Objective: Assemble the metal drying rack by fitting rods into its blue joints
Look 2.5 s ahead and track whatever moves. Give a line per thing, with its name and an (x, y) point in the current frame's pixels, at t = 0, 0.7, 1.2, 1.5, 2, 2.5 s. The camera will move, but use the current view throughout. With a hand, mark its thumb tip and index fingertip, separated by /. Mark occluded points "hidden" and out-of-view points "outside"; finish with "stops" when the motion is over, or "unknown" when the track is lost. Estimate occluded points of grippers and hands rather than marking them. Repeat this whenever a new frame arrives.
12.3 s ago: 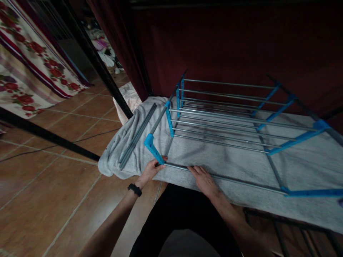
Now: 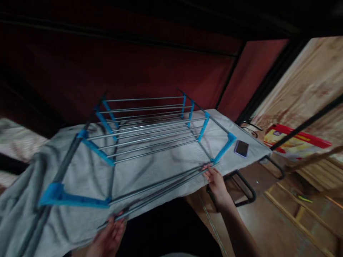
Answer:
gray metal rod: (163, 191) (131, 178) (171, 140) (170, 173) (176, 181) (181, 181)
left hand: (117, 221)/(117, 218) (167, 186)/(166, 180) (157, 183)/(160, 176) (155, 189)/(161, 180) (160, 194)/(169, 184) (157, 192)/(165, 185)
right hand: (208, 167)/(209, 167) (188, 190)/(189, 187) (180, 188)/(178, 186) (190, 174)/(189, 168) (199, 174)/(199, 172) (206, 174)/(206, 172)

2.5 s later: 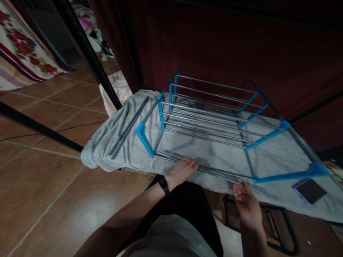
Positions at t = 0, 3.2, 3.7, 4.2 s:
gray metal rod: (213, 173) (224, 170) (219, 174) (200, 172)
right hand: (243, 184)/(244, 183) (249, 164)/(242, 162) (272, 172)/(263, 169) (266, 181)/(261, 179)

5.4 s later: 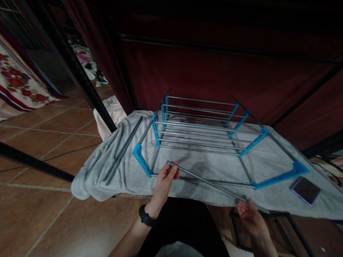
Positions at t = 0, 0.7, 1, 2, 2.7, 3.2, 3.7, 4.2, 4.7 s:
gray metal rod: (213, 186) (213, 187) (207, 185) (195, 176) (205, 179) (209, 180) (200, 174) (197, 160) (197, 160)
left hand: (178, 167)/(178, 165) (181, 167)/(181, 165) (184, 167)/(184, 165) (180, 163)/(181, 164) (180, 165)/(177, 163) (179, 165)/(174, 167) (170, 162)/(167, 166) (170, 157)/(169, 155) (171, 155)/(170, 156)
right hand: (245, 202)/(246, 202) (241, 208)/(244, 207) (232, 205)/(236, 205) (229, 202)/(231, 199) (244, 199)/(246, 197) (251, 198)/(254, 198) (252, 189)/(254, 192) (233, 162)/(236, 163) (230, 163)/(232, 164)

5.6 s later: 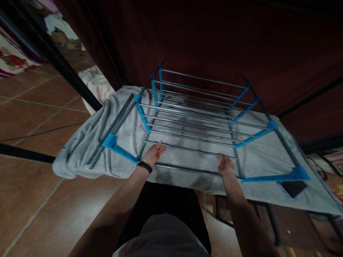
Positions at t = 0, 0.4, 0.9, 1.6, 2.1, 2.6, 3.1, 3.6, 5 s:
left hand: (163, 142)/(160, 143) (159, 143)/(159, 142) (161, 145)/(161, 144) (158, 145)/(160, 144) (159, 143)/(159, 145) (163, 146)/(161, 148) (165, 152)/(172, 151) (164, 151)/(172, 152) (167, 150)/(169, 150)

